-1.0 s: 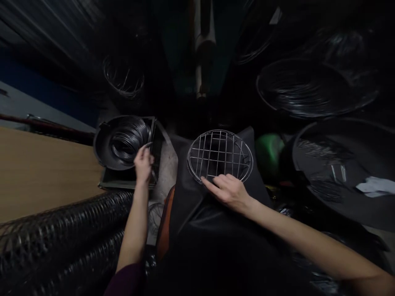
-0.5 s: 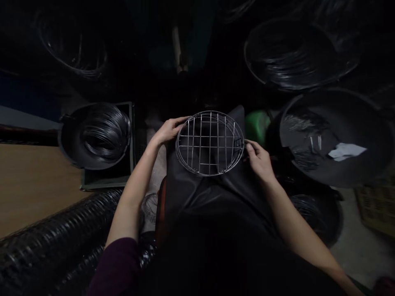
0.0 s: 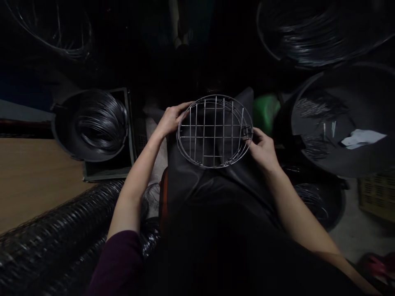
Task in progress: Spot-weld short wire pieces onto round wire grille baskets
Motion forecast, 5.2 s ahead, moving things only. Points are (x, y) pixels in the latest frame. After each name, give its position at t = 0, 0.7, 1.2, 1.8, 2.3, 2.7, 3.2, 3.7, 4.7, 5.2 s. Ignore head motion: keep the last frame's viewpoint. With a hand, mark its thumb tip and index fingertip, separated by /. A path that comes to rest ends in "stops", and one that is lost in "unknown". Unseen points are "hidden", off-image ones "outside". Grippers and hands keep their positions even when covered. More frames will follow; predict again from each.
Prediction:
round wire grille basket: (215, 132) (217, 127) (218, 125) (220, 121) (217, 123) (216, 129) (215, 127) (216, 130) (211, 130) (194, 129)
left hand: (191, 111)/(197, 103) (186, 116)/(189, 107) (188, 117)/(188, 109) (185, 118)/(189, 110) (176, 116)/(179, 109) (187, 118)/(186, 107) stops
right hand: (241, 137)/(242, 129) (246, 126)/(244, 116) (245, 139)/(244, 133) (223, 164)/(241, 141) (253, 144)/(250, 132) (248, 129)/(247, 118) (246, 131)/(244, 123) (225, 163)/(248, 135) (340, 104)/(335, 102) (292, 119)/(293, 124)

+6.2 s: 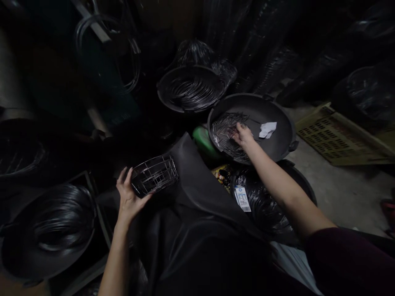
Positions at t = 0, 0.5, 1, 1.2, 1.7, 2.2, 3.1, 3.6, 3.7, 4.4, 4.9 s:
round wire grille basket: (154, 175) (153, 176) (160, 174) (163, 173) (149, 169) (134, 159) (128, 151) (124, 154) (124, 154) (112, 143) (112, 142)
short straight wire piece: hidden hidden (219, 133) (174, 177) (135, 177) (111, 167) (103, 157) (102, 156) (103, 155) hidden hidden
left hand: (153, 189)/(130, 168) (154, 192)/(129, 170) (158, 194)/(138, 170) (161, 191)/(148, 165) (135, 194)/(120, 169) (122, 184)/(98, 164) (116, 173)/(93, 155) (111, 171)/(89, 156) (109, 170)/(90, 155) (101, 155)/(80, 141) (96, 174)/(70, 163)
right hand: (231, 119)/(235, 127) (227, 135)/(230, 134) (213, 139)/(218, 134) (177, 178)/(182, 174) (143, 184)/(136, 180) (122, 175)/(113, 174) (117, 165)/(106, 166) (112, 164)/(105, 162) (110, 162)/(105, 159) (104, 141)/(111, 137) (169, 161)/(175, 163)

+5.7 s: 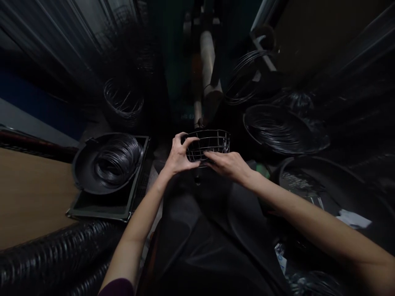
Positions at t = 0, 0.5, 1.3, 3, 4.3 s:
round wire grille basket: (207, 148) (205, 147) (202, 142) (193, 127) (203, 144)
short straight wire piece: (207, 150) (206, 147) (203, 137) hidden hidden
left hand: (198, 163)/(197, 141) (198, 159)/(198, 138) (196, 150)/(195, 131) (183, 145)/(168, 121) (190, 157)/(172, 131)
right hand: (207, 161)/(202, 154) (211, 157)/(204, 153) (209, 146)/(202, 142) (274, 187)/(279, 191) unknown

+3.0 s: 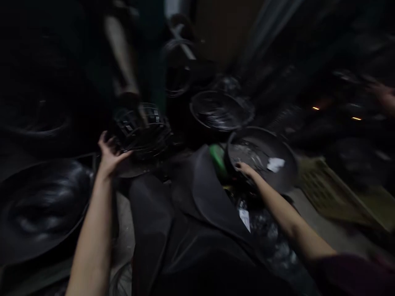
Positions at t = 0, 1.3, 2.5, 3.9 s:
round wire grille basket: (142, 132) (154, 148) (154, 148) (146, 138)
left hand: (135, 155)/(109, 132) (143, 167)/(112, 143) (152, 162)/(142, 141) (142, 138)/(130, 118)

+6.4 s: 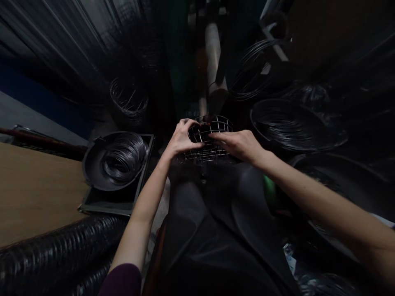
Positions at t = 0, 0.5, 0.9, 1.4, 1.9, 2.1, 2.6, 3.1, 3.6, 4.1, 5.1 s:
round wire grille basket: (208, 141) (205, 134) (204, 128) (204, 129) (200, 131) (200, 121) (199, 122) (208, 140) (220, 150) (213, 146) (210, 141)
short straight wire piece: hidden hidden hidden hidden hidden hidden hidden hidden (225, 156) (212, 146) (211, 135)
left hand: (202, 145)/(200, 127) (201, 136)/(197, 119) (198, 128)/(194, 112) (187, 123)/(177, 103) (190, 143)/(176, 117) (188, 141)/(174, 115) (189, 145)/(176, 116) (193, 156)/(179, 128) (213, 163)/(213, 146) (210, 159)/(205, 140) (207, 149)/(204, 129)
right hand: (217, 142)/(209, 136) (217, 130)/(217, 129) (214, 122)/(215, 119) (237, 121)/(240, 120) (287, 189)/(292, 195) (296, 196)/(298, 197) (313, 191)/(312, 187) (317, 186)/(320, 185) (225, 157)/(223, 157) (219, 156)/(209, 150) (216, 144)/(210, 141)

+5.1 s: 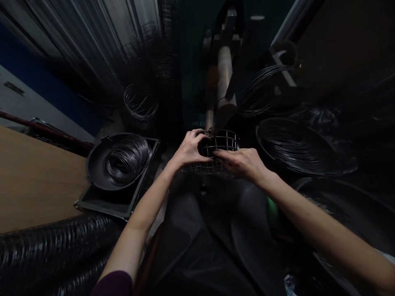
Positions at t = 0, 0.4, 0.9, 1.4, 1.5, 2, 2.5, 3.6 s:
round wire grille basket: (214, 152) (212, 151) (210, 144) (212, 139) (209, 139) (203, 152) (210, 159) (213, 151)
left hand: (210, 160)/(209, 140) (211, 157)/(207, 138) (209, 146)/(204, 130) (206, 142)/(200, 113) (200, 148)/(190, 118) (190, 159)/(185, 138) (203, 169)/(202, 153) (209, 158)/(206, 140)
right hand: (220, 157)/(214, 152) (220, 155)/(215, 148) (223, 144)/(223, 142) (244, 136)/(238, 140) (262, 149)/(250, 157) (248, 192)/(243, 183) (213, 165)/(209, 158) (221, 155)/(212, 148)

